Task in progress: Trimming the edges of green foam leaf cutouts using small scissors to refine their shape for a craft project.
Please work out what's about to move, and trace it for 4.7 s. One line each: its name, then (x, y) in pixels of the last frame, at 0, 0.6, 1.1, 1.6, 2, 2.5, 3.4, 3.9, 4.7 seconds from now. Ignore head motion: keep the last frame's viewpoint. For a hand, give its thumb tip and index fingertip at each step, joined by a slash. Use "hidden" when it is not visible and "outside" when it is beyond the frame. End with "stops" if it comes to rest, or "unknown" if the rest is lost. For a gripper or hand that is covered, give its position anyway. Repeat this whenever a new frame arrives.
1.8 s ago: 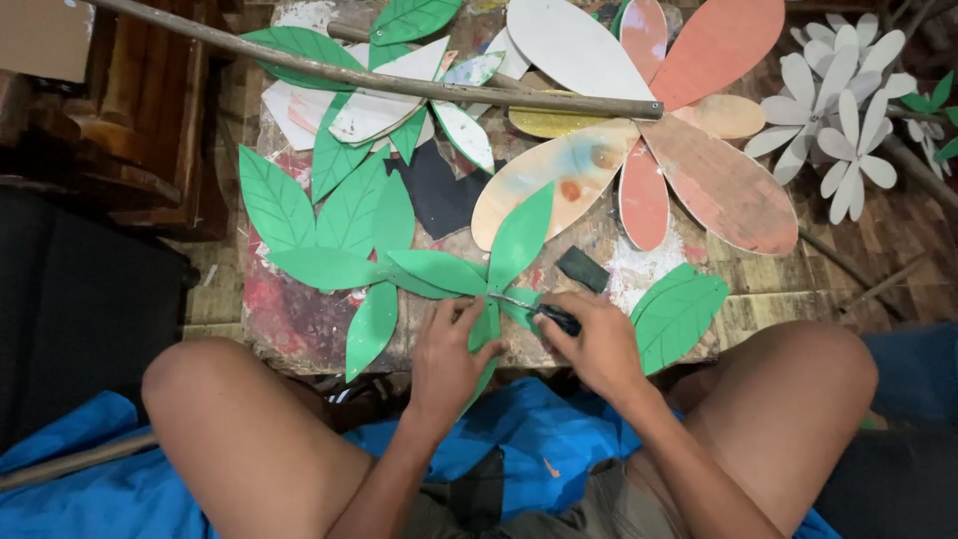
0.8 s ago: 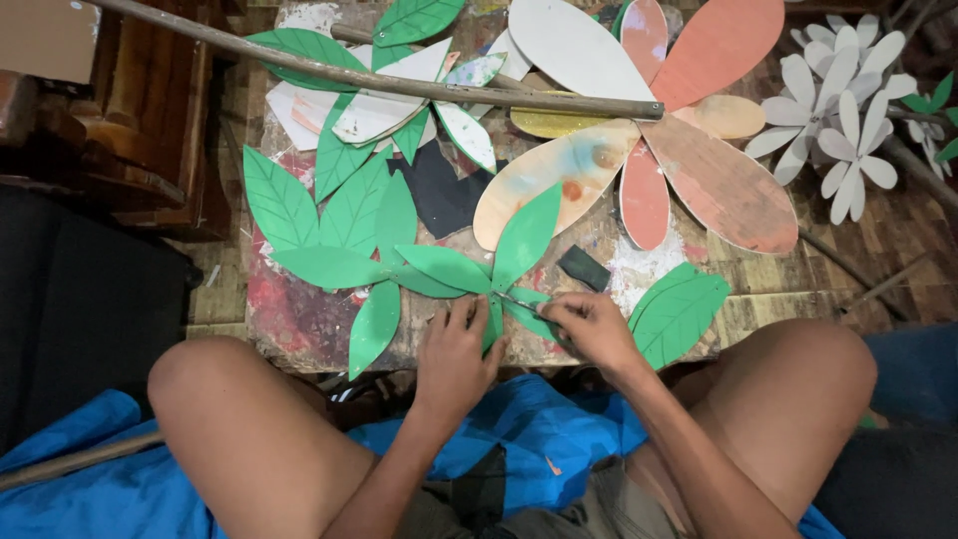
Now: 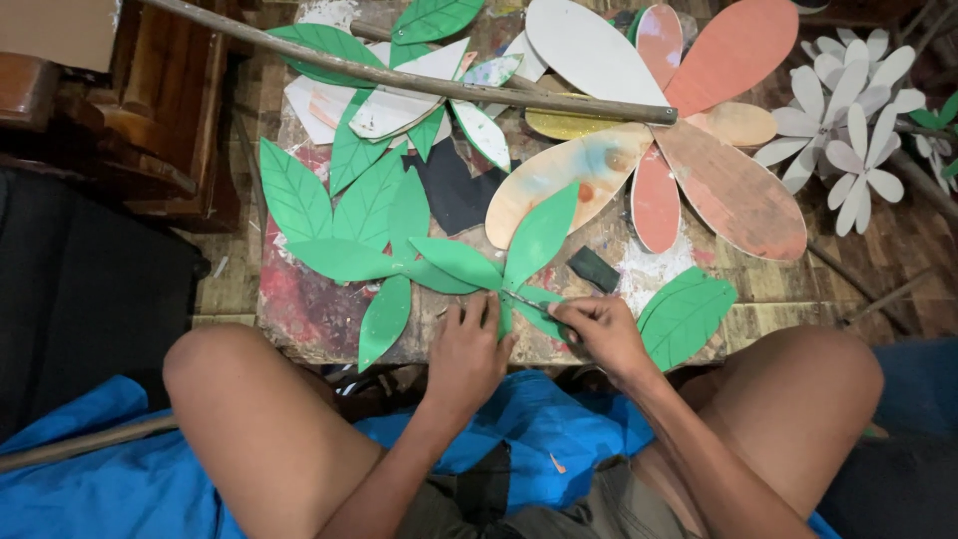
small black-handled scissors: (551, 311) (634, 299) (566, 319) (565, 329) (557, 329) (559, 326) (558, 322) (556, 331) (550, 332)
green leaf cutout with tan back: (540, 237) (541, 241) (533, 242) (540, 238) (535, 247) (539, 241) (534, 245) (537, 252) (541, 258)
left hand: (516, 335)/(493, 297) (514, 342)/(492, 297) (499, 345)/(483, 310) (500, 336)/(482, 311) stops
right hand: (554, 312)/(555, 329) (607, 304)/(604, 286) (571, 333)/(568, 321) (561, 340)/(562, 330) (555, 345)/(564, 326) (555, 345)/(563, 316) (553, 336)/(563, 320) (544, 332)/(554, 343) (543, 339)/(543, 324)

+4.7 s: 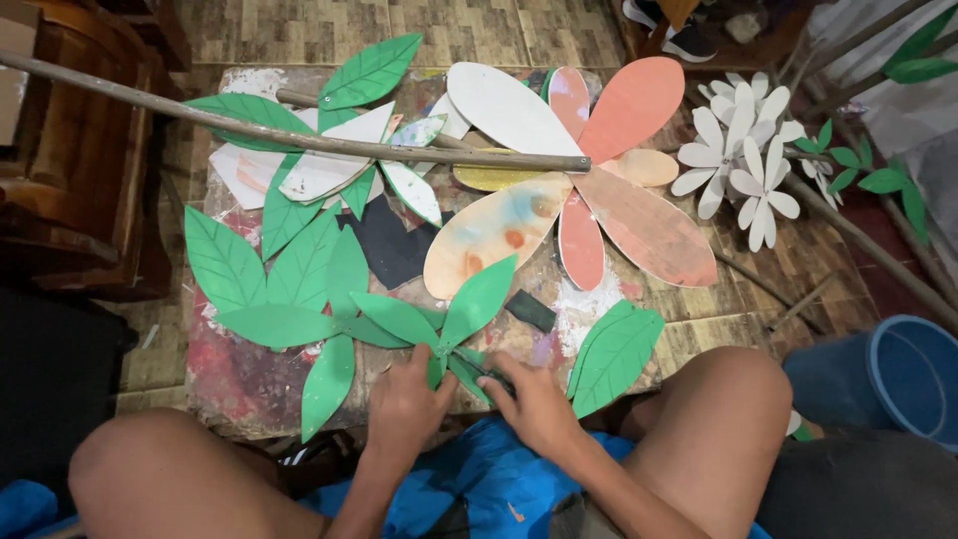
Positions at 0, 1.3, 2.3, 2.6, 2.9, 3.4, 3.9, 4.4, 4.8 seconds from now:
small black-handled scissors: (493, 376) (488, 374) (474, 372) (474, 373) (477, 372) (507, 356) (519, 341) (551, 349) (564, 362)
green leaf cutout with tan back: (479, 301) (476, 296) (470, 295) (463, 291) (440, 279) (440, 269) (451, 261) (512, 289) (549, 291)
green leaf cutout with tan back: (436, 373) (433, 370) (439, 368) (433, 367) (427, 427) (433, 415) (439, 408) (446, 422) (476, 381)
left hand: (450, 379)/(427, 361) (445, 371)/(417, 351) (446, 363)/(437, 346) (442, 360)/(434, 346) (434, 356)/(428, 345) (436, 354)/(443, 346) (441, 354)/(438, 319) (476, 377)/(478, 346) (487, 386)/(474, 357)
right hand: (486, 384)/(486, 369) (484, 386)/(476, 358) (489, 391)/(469, 356) (482, 388)/(467, 359) (491, 393)/(472, 359) (510, 370)/(500, 348) (507, 352)/(505, 328) (530, 325)/(525, 326) (554, 313)/(550, 328)

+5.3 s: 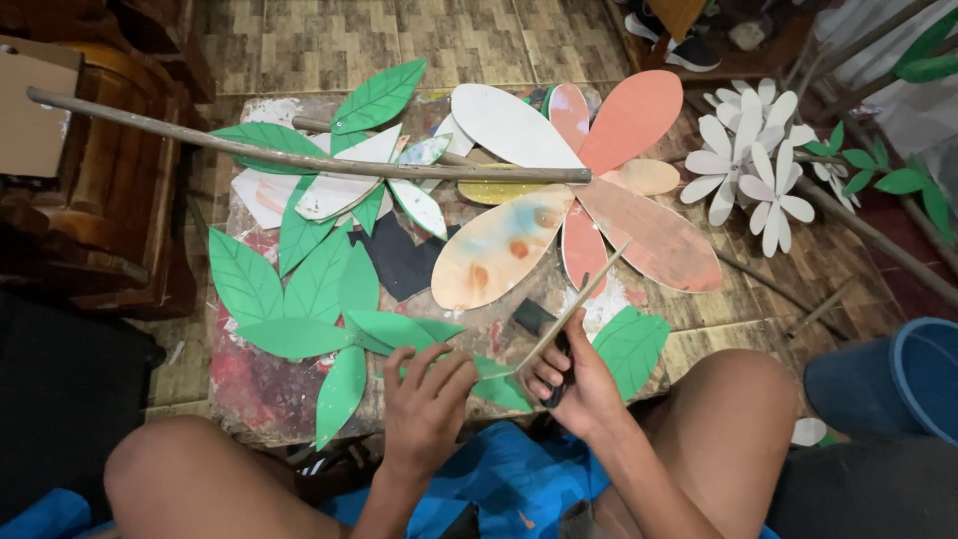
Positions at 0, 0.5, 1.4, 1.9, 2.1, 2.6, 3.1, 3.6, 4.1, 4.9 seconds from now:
small black-handled scissors: (563, 352) (567, 352) (554, 364) (519, 372) (534, 372) (518, 393) (508, 395) (481, 390) (493, 379) (510, 362)
green leaf cutout with tan back: (572, 305) (616, 331) (572, 427) (528, 425) (531, 423) (499, 405) (484, 393) (478, 413) (490, 418) (493, 354)
green leaf cutout with tan back: (482, 377) (459, 373) (467, 373) (437, 364) (442, 376) (456, 386) (457, 408) (434, 358) (426, 370) (412, 391)
left hand: (473, 382)/(472, 367) (468, 378)/(455, 351) (469, 373)/(453, 351) (436, 377)/(431, 360) (448, 377)/(435, 368) (467, 393)/(457, 380) (456, 388)/(467, 357) (432, 367)/(443, 345) (435, 361)/(431, 338) (400, 352)/(416, 316)
right hand: (585, 312)/(563, 350) (594, 335)/(564, 333) (569, 394)/(526, 368) (511, 406)/(497, 346) (505, 402)/(493, 357) (486, 422)/(495, 366) (494, 413)/(487, 367) (458, 416)/(460, 368) (479, 379)/(460, 399) (489, 385)/(507, 336)

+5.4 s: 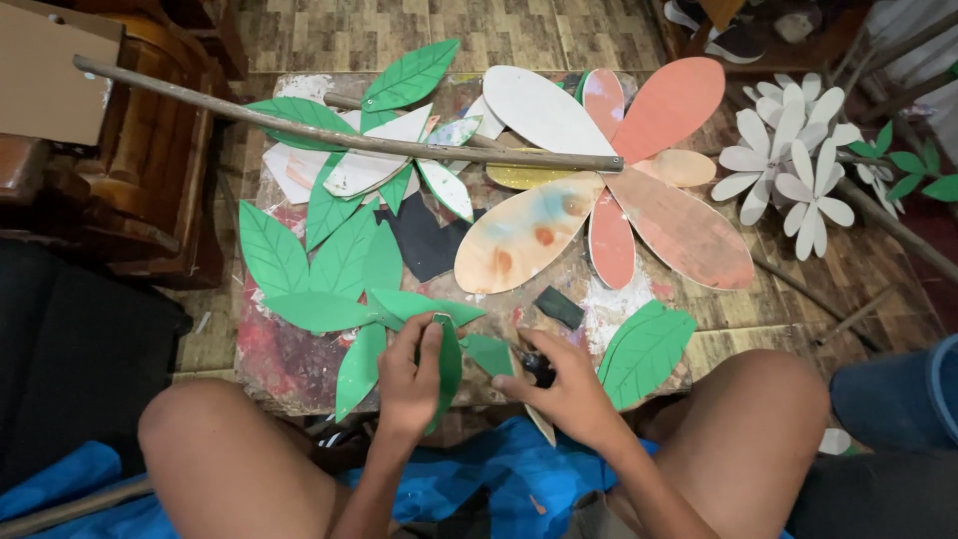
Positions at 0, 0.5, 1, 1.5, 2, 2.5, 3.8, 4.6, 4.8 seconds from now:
small black-handled scissors: (534, 364) (528, 353) (522, 342) (523, 345) (524, 333) (516, 345) (530, 345) (525, 365) (520, 351)
green leaf cutout with tan back: (531, 397) (533, 389) (534, 395) (530, 397) (528, 389) (522, 398) (538, 406) (518, 409) (524, 416)
green leaf cutout with tan back: (446, 371) (432, 364) (400, 326) stops
left hand: (436, 329)/(445, 320) (405, 329)/(399, 316) (481, 345)/(481, 322) (480, 350)/(479, 333) (496, 373)/(500, 347) (488, 354)/(477, 323) (486, 353)/(483, 332) (481, 356)/(478, 347) (473, 352)/(470, 348)
right hand: (498, 385)/(520, 333) (526, 358)/(493, 349) (525, 361)/(499, 368) (523, 359)/(501, 371) (520, 351)/(528, 379) (515, 358)/(499, 376) (534, 363)/(505, 386) (510, 370)/(506, 396) (517, 366)/(492, 404)

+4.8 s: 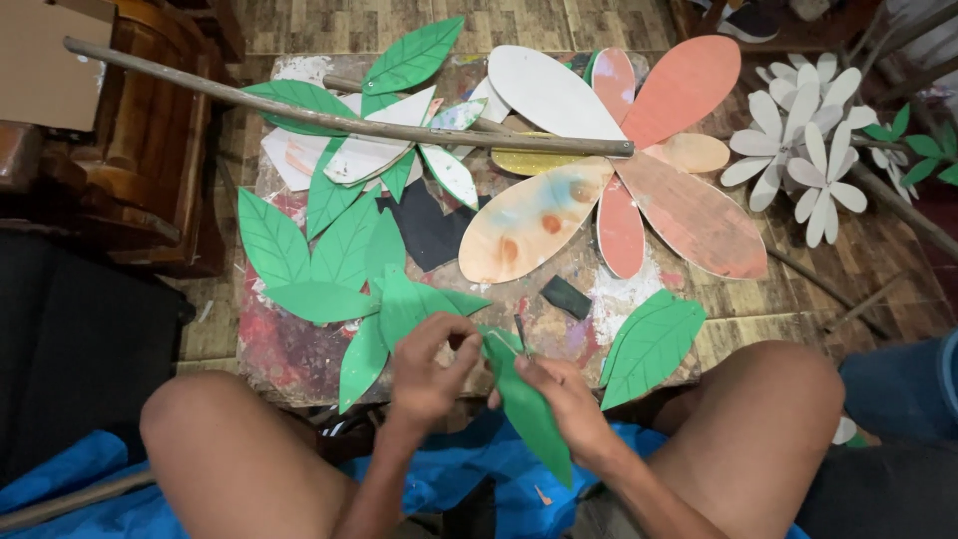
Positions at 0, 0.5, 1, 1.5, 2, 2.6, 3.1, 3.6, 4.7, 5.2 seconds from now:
small black-handled scissors: (524, 343) (502, 348) (505, 351) (511, 353) (517, 346) (524, 339) (511, 371) (508, 385) (629, 378) (596, 403)
green leaf cutout with tan back: (528, 409) (511, 419) (510, 412) (515, 419) (527, 404) (521, 405) (511, 377) (496, 367) (509, 403) (487, 379)
left hand: (477, 344)/(473, 340) (500, 381)/(498, 385) (474, 359)/(470, 337) (464, 348)/(471, 347) (503, 371)/(506, 356) (469, 339)/(469, 326) (469, 343)/(483, 332) (471, 347)/(477, 347) (494, 431)/(499, 426) (478, 366)/(455, 351)
right hand: (521, 358)/(496, 396) (499, 365)/(491, 385) (505, 373)/(488, 388) (514, 373)/(476, 385) (536, 352)/(512, 370) (522, 360)/(484, 359) (501, 383)/(511, 336) (509, 391)/(505, 342) (633, 360)/(623, 361) (623, 349)/(612, 410)

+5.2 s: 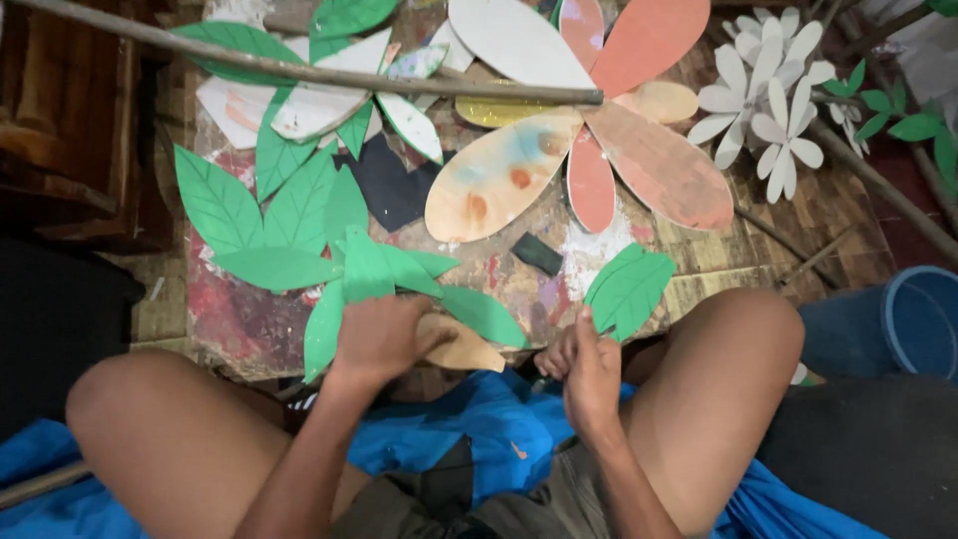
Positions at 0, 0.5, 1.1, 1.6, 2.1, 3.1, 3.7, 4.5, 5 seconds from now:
small black-handled scissors: (566, 364) (548, 349) (555, 352) (543, 356) (540, 385) (512, 394) (509, 399) (504, 391) (512, 400)
green leaf cutout with tan back: (457, 344) (455, 342) (457, 345) (456, 342) (459, 341) (479, 339) (478, 347) stops
left hand: (447, 332)/(423, 318) (454, 328)/(429, 314) (457, 327)/(426, 322) (461, 325)/(426, 319) (457, 321)/(417, 303) (487, 317)/(458, 312) stops
right hand: (593, 310)/(582, 371) (559, 311)/(548, 357) (564, 312)/(556, 362) (558, 322)/(548, 367) (546, 359)/(554, 341) (508, 402)/(504, 396) (506, 404)/(497, 401) (501, 404)/(499, 393) (510, 412)/(503, 402)

